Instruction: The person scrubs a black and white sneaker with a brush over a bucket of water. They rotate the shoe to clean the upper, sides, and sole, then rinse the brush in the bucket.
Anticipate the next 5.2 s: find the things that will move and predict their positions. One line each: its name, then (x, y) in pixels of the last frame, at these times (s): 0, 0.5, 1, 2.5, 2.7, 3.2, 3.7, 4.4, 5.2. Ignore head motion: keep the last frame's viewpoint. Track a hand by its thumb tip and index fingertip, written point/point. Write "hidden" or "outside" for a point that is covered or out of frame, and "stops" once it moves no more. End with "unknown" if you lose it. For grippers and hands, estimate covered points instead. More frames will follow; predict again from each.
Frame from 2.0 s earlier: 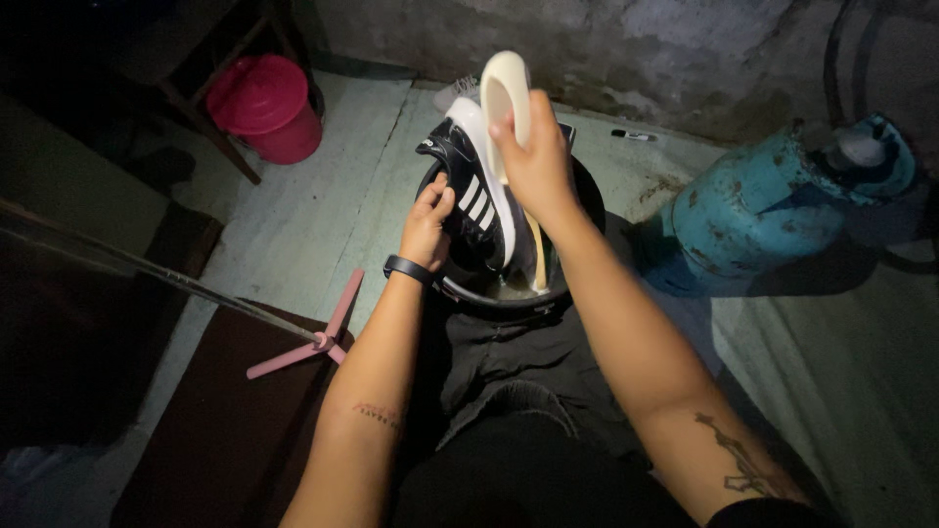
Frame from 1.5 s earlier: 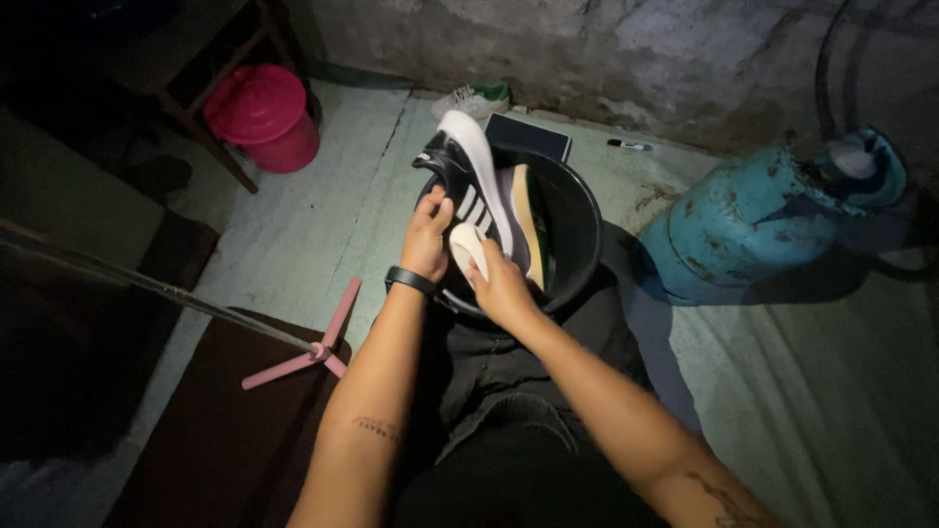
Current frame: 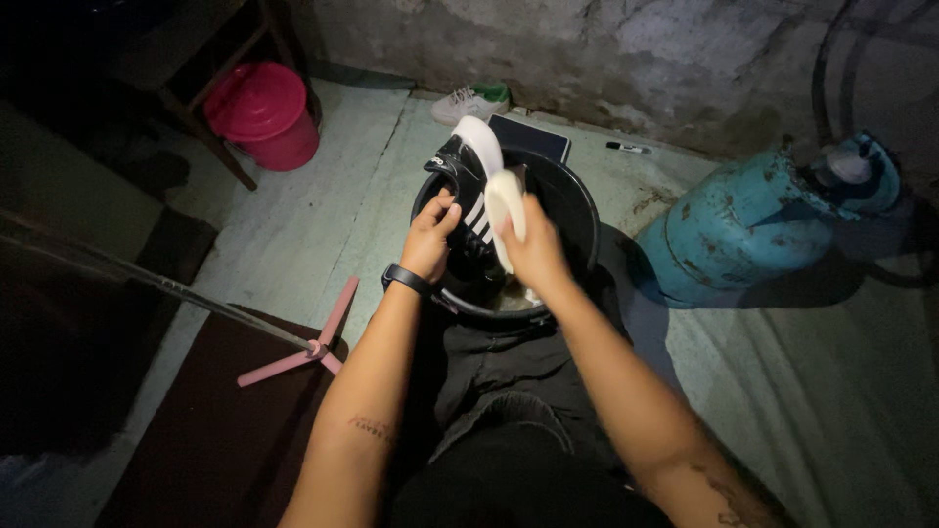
white scrub brush with loop handle: (505, 214) (474, 147) (484, 250) (507, 223) (507, 137) (472, 255) (488, 190) (507, 247) (474, 136)
right hand: (502, 216)/(513, 207) (471, 155)/(486, 145) (483, 262)/(494, 246) (503, 229)/(515, 207) (501, 157)/(519, 145) (475, 262)/(483, 245) (492, 203)/(498, 188) (505, 262)/(519, 246) (477, 152)/(483, 108)

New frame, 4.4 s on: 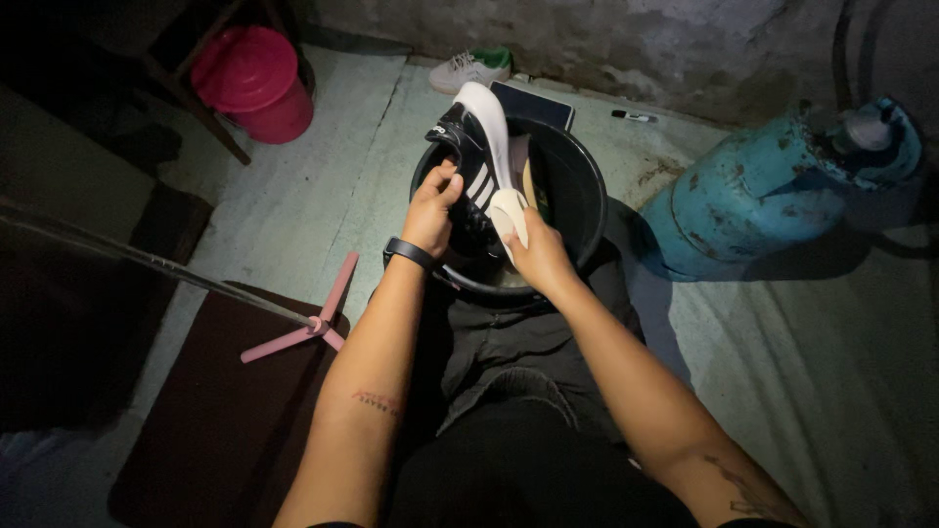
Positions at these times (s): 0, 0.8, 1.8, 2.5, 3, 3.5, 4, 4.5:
white scrub brush with loop handle: (509, 221) (475, 103) (506, 83) (497, 220) (515, 136) (487, 226) (522, 131) (498, 225)
left hand: (457, 179)/(463, 173) (459, 181)/(464, 176) (456, 178)/(459, 169) (465, 183)/(469, 174) (473, 191)/(473, 179) (464, 181)/(466, 180) (463, 187)/(463, 174) (456, 179)/(463, 167)
right hand: (508, 237)/(521, 221) (478, 120)/(485, 72) (494, 108)/(523, 82) (497, 237)/(507, 219) (501, 158)/(522, 152) (490, 244)/(496, 231) (509, 157)/(527, 147) (500, 242)/(502, 221)

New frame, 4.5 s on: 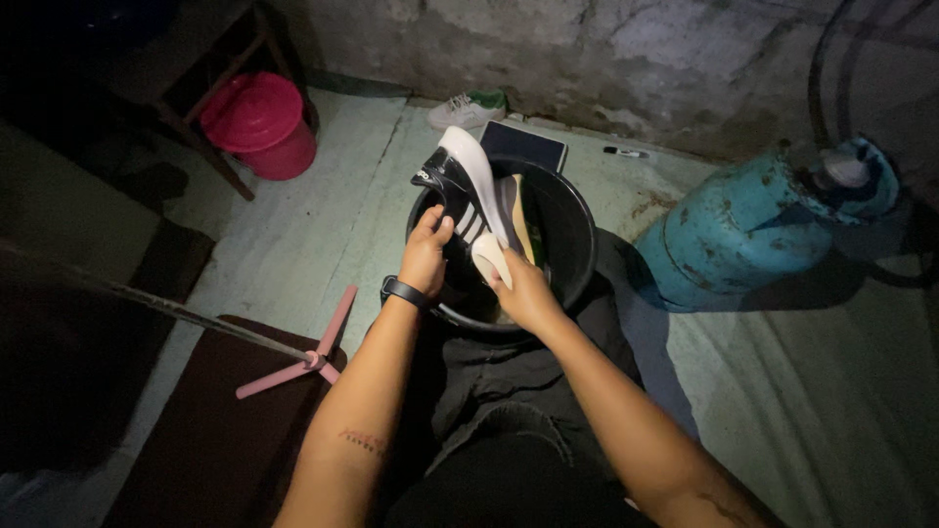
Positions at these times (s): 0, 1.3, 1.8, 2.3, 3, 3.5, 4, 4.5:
black sneaker with white stripes: (468, 201) (473, 207) (471, 248) (473, 205) (475, 216) (468, 201) stops
white scrub brush with loop handle: (491, 261) hidden (464, 193) (481, 278) (481, 138) (503, 253) (503, 129) (504, 263)
right hand: (493, 277)/(495, 257) (499, 324)/(497, 321) (472, 200)/(470, 181) (477, 285)/(486, 257) (480, 166)/(493, 118) (504, 271)/(515, 241) (493, 157)/(510, 122) (503, 282)/(512, 248)

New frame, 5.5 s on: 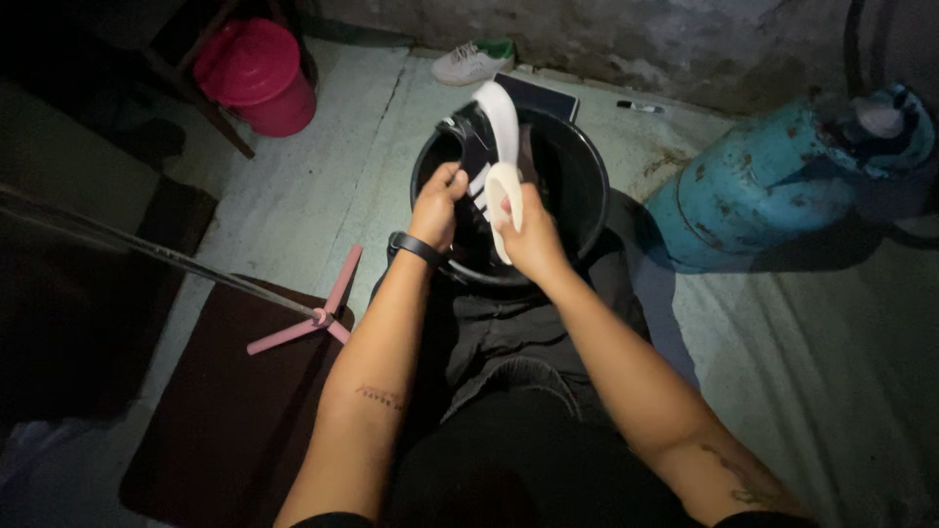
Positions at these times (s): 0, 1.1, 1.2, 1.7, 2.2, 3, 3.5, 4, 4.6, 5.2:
black sneaker with white stripes: (481, 158) (476, 199) (473, 202) (471, 187) (490, 161) (482, 162) (473, 158) (480, 159) (467, 160) (468, 158)
white scrub brush with loop handle: (503, 205) (519, 96) (498, 130) (534, 205) (533, 80) (534, 126) (508, 172) (553, 129) (491, 121) (535, 163)
left hand: (464, 173)/(474, 167) (447, 158)/(470, 154) (440, 157)/(460, 152) (428, 153)/(446, 140) (495, 171)/(479, 136) (486, 184)/(471, 148) (485, 185)/(474, 151) (476, 177)/(470, 167) (462, 171)/(460, 157) (453, 167)/(454, 174)
right hand: (500, 221)/(512, 200) (507, 130)/(524, 102) (494, 157)/(506, 130) (526, 210)/(537, 194) (526, 105)/(548, 64) (533, 146)/(545, 99) (508, 194)/(511, 150) (542, 146)/(559, 120) (492, 147)/(506, 111) (527, 175)/(544, 160)

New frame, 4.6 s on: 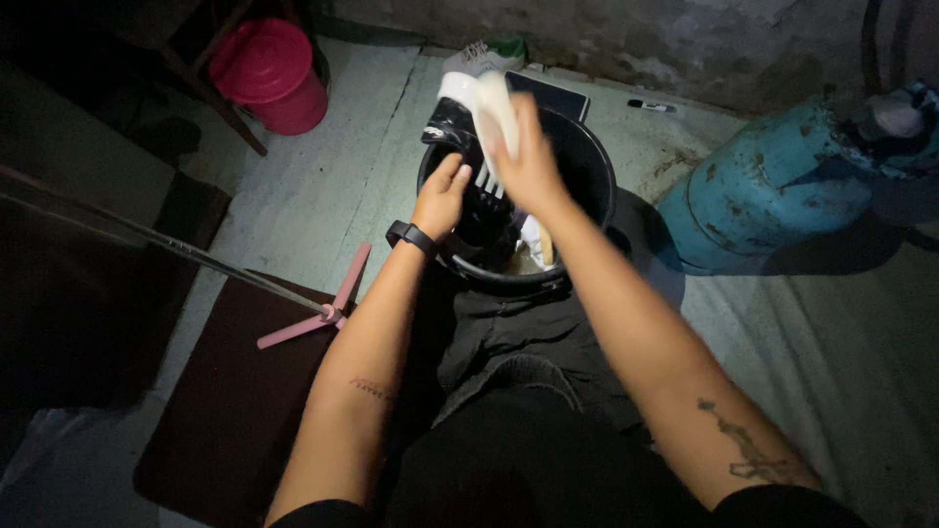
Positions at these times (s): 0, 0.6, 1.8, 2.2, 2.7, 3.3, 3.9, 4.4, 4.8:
black sneaker with white stripes: (472, 158) (473, 156) (497, 166) (480, 158) (473, 154) (484, 163) stops
white scrub brush with loop handle: (496, 119) (540, 161) (465, 233) (540, 111) (489, 168) (533, 74) (510, 202) (525, 211) (525, 208)
left hand: (468, 169)/(465, 155) (458, 165)/(459, 172) (469, 155)/(473, 154) (448, 143)/(460, 134) (461, 151)/(463, 131) (462, 156)/(465, 136) (464, 162)/(466, 141) stops
right hand: (496, 145)/(511, 110) (532, 174)/(549, 159) (469, 247)/(475, 222) (530, 133)/(546, 92) (483, 183)/(502, 133) (523, 106)/(544, 70) (506, 213)/(514, 183) (515, 228)/(526, 208) (513, 223)/(525, 204)

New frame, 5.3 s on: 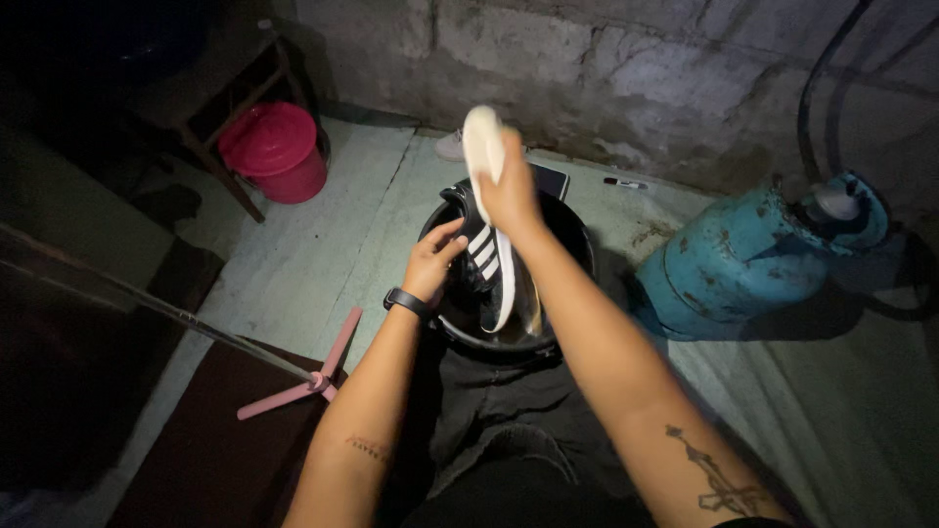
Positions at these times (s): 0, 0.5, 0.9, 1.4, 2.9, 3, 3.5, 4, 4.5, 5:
white scrub brush with loop handle: (484, 155) (509, 287) (511, 250) (493, 239) (492, 284) (502, 265) (507, 174) (515, 270) (521, 281) (501, 173)
right hand: (479, 168)/(499, 128) (507, 303)/(517, 279) (508, 259)/(518, 231) (495, 255)/(503, 223) (495, 303)/(501, 269) (506, 283)/(514, 251) (501, 191)/(512, 164) (513, 286)/(525, 258) (518, 294)/(527, 269) (494, 193)/(507, 167)

